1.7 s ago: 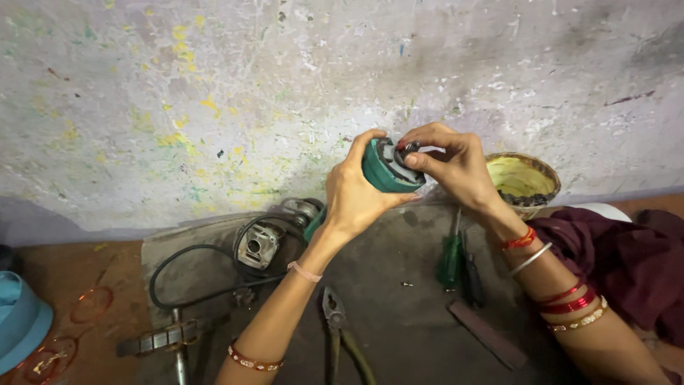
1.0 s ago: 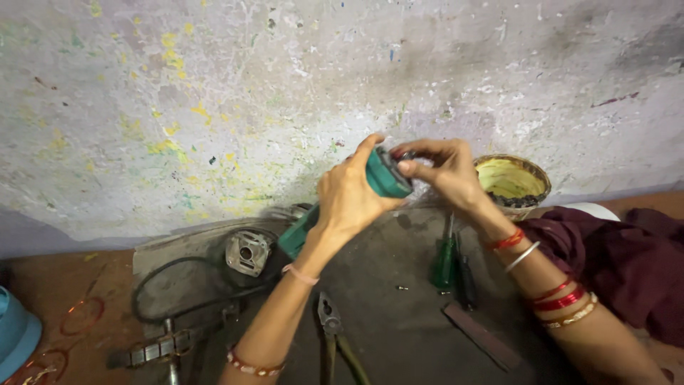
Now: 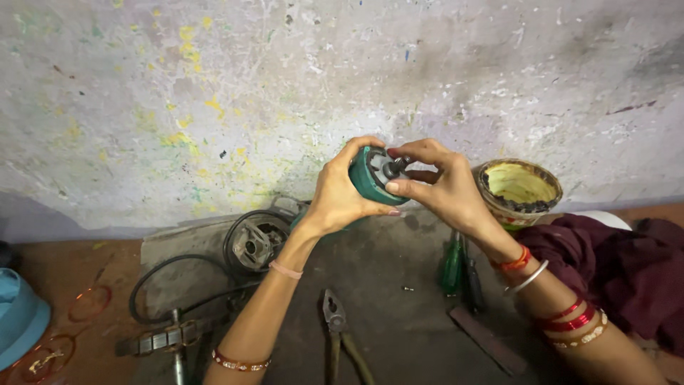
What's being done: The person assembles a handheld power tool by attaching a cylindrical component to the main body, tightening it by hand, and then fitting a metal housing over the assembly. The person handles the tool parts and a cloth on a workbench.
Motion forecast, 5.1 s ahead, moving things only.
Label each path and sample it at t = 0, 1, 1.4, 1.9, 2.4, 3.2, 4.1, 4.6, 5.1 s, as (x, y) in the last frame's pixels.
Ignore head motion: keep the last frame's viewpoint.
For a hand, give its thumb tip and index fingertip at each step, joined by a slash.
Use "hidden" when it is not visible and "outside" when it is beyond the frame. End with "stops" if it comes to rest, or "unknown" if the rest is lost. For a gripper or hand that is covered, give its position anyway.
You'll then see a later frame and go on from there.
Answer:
green angle grinder body: (353, 196) (356, 201) (357, 202) (355, 205) (356, 207) (350, 210) (361, 207) stops
left hand: (397, 212)/(382, 146) (406, 221)/(388, 149) (406, 223)/(390, 134) (406, 222)/(396, 152) (406, 225)/(397, 149) (382, 230)/(384, 158) (391, 232)/(393, 163) (390, 234)/(389, 138) (393, 240)/(392, 137)
right hand: (392, 186)/(391, 153) (398, 181)/(399, 162) (398, 179)/(401, 162) (396, 180)/(398, 164) (399, 184)/(397, 168) (394, 197)/(386, 167) (394, 200)/(391, 178) (405, 235)/(379, 155) (406, 232)/(377, 171)

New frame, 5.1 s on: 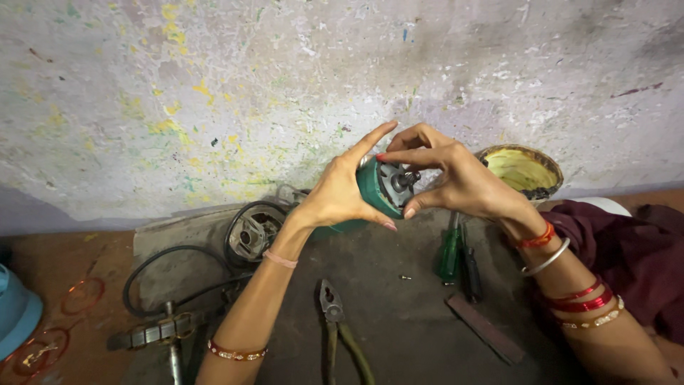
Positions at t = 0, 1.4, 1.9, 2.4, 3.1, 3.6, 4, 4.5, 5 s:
green angle grinder body: (359, 200) (349, 185) (358, 201) (359, 206) (355, 225) stops
left hand: (393, 229)/(393, 123) (384, 207)/(374, 118) (403, 232)/(408, 127) (408, 236)/(411, 129) (409, 253)/(416, 194) (407, 254)/(414, 196) (410, 256)/(411, 194) (412, 255)/(412, 198) (412, 254)/(406, 194)
right hand: (406, 221)/(377, 158) (400, 185)/(390, 170) (406, 155)/(396, 173) (411, 162)/(411, 170) (439, 236)/(434, 221) (427, 229)/(421, 215) (426, 229)/(425, 215) (425, 230)/(423, 218) (425, 227)/(433, 223)

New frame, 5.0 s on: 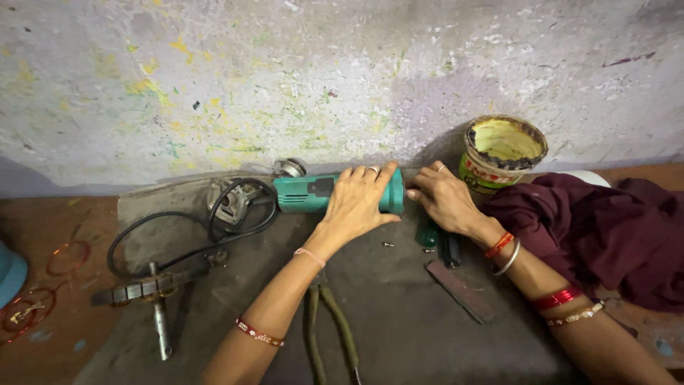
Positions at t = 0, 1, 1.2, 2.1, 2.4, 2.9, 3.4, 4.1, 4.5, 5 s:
maroon cloth: (593, 232) (593, 232) (593, 232) (593, 232) (593, 232) (609, 245) (573, 223) (541, 217) (543, 218) (549, 219)
left hand: (396, 221)/(393, 161) (392, 217)/(381, 165) (393, 217)/(381, 164) (392, 217)/(382, 164) (391, 219)/(380, 165) (392, 219)/(380, 165) (391, 218)/(380, 165) (390, 216)/(406, 171) stops
right hand: (410, 195)/(418, 191) (411, 196)/(416, 182) (413, 194)/(421, 189) (414, 183)/(419, 184) (486, 219)/(491, 199) (527, 201)/(542, 193) (466, 148)/(473, 140) (418, 195)/(416, 185) (420, 194)/(421, 182) (419, 196)/(424, 178)

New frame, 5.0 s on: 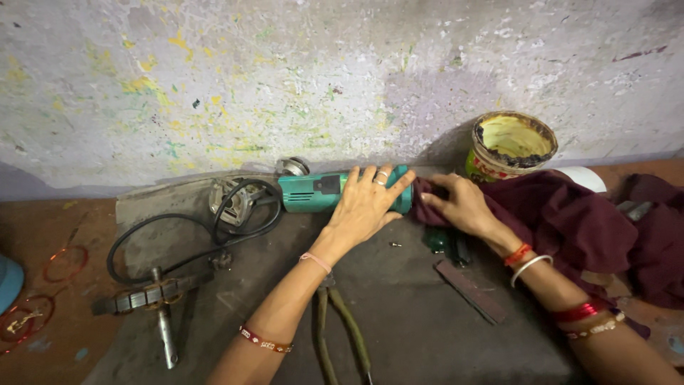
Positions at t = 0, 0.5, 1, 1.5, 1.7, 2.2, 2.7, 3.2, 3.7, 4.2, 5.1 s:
right hand: (426, 195)/(431, 177) (425, 186)/(425, 187) (421, 196)/(427, 179) (424, 185)/(427, 186) (428, 188)/(427, 183) (422, 199)/(423, 183) (431, 184)/(434, 179) (420, 198)/(428, 191) (434, 185)/(439, 178) (419, 193)/(430, 188) (431, 188)/(438, 185)

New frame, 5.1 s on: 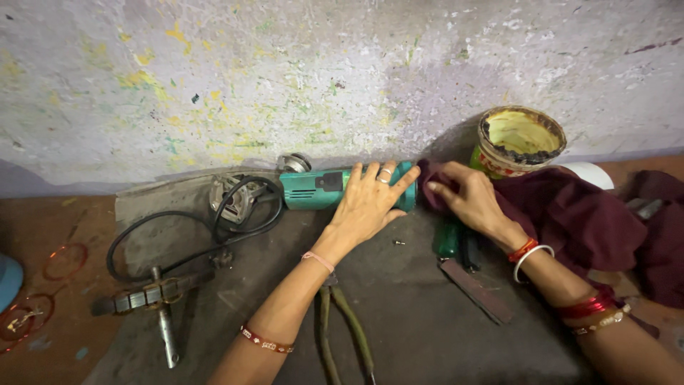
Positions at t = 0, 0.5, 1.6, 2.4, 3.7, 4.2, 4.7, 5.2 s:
maroon cloth: (574, 216) (578, 216) (630, 256) outside (677, 246) stops
left hand: (402, 215)/(417, 165) (403, 215)/(417, 166) (398, 168)/(397, 137) (400, 170)/(395, 171) (402, 169)/(398, 171) (390, 180)/(391, 145) (319, 123)/(308, 135) (263, 198)/(236, 183)
right hand: (435, 184)/(442, 181) (439, 188)/(444, 178) (513, 231)/(531, 219) (565, 230)/(584, 225) (640, 163)/(659, 128) (389, 186)/(394, 138) (400, 196)/(404, 147) (402, 189)/(403, 156)

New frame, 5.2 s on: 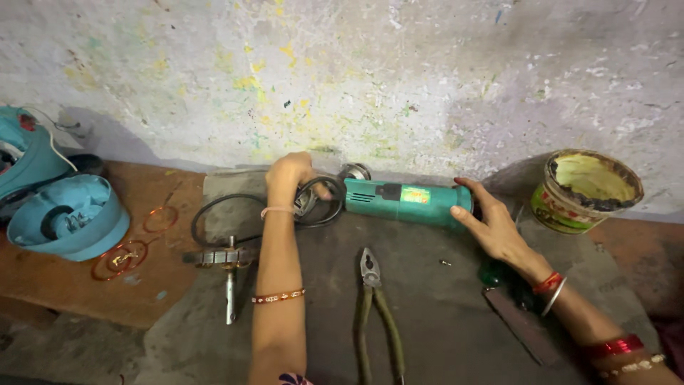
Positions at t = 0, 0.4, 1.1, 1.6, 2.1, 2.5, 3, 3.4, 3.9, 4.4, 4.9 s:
green angle grinder body: (408, 202) (412, 204) (418, 198) (418, 198) (418, 198) (418, 198) (418, 198) (418, 198) (418, 198) (414, 198) (422, 183)
silver metal gear housing: (303, 192) (311, 146) (410, 109) (478, 179) (495, 183) (498, 175) (504, 178) (517, 169) (509, 177) (508, 181) (516, 180)
left hand: (323, 197)/(302, 180) (316, 175)/(297, 123) (420, 139)/(387, 63) (455, 161)/(458, 147) (498, 212)/(480, 114) (496, 205)/(469, 112) (470, 211)/(454, 126) (447, 178)/(454, 127) (464, 185)/(449, 143) (455, 236)/(459, 180) (459, 214)/(461, 155)
right hand: (453, 209)/(459, 179) (454, 211)/(462, 179) (516, 174)/(487, 164) (522, 178)/(503, 153) (502, 195)/(505, 136) (500, 204)/(508, 138) (501, 206)/(503, 148) (511, 195)/(518, 145) (506, 202)/(511, 154) (509, 205)/(505, 163) (517, 206)/(515, 159)

